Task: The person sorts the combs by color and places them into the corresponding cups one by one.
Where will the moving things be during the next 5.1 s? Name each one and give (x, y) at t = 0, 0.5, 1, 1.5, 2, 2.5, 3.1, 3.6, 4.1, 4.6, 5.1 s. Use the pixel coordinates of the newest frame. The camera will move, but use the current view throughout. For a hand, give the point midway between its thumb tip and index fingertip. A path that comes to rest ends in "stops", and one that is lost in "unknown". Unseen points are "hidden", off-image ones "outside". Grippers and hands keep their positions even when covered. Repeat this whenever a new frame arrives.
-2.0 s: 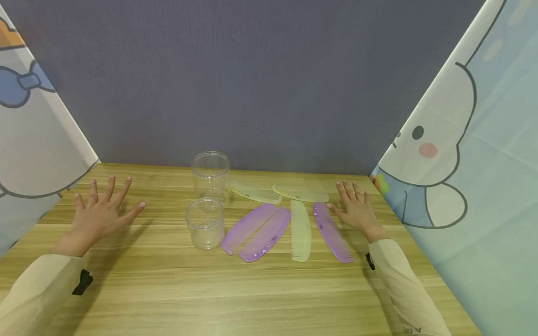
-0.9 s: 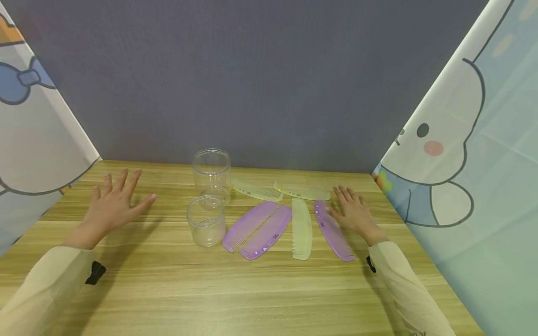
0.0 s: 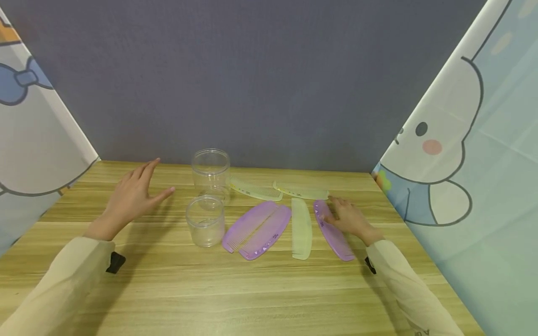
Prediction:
purple comb: (333, 231) (333, 231) (333, 231) (334, 231) (333, 230) (332, 229) (333, 225) (332, 218) (329, 207) (318, 190) (304, 179)
left hand: (159, 175) (174, 170) (187, 164) (195, 161) (196, 166) stops
right hand: (328, 209) (324, 213) (324, 213) (324, 213) (325, 211) (329, 206) (330, 201) (331, 193) (329, 182) (322, 166) (308, 157)

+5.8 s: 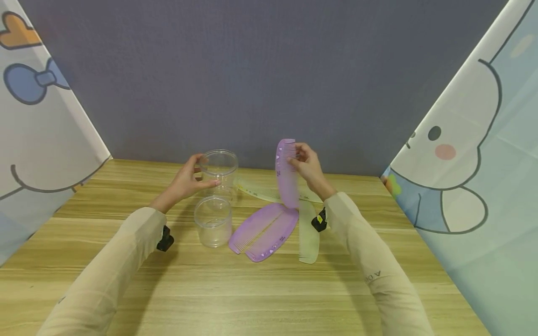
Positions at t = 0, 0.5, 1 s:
purple comb: (288, 174) (271, 162) (261, 142)
right hand: (289, 152) (274, 141) (266, 122)

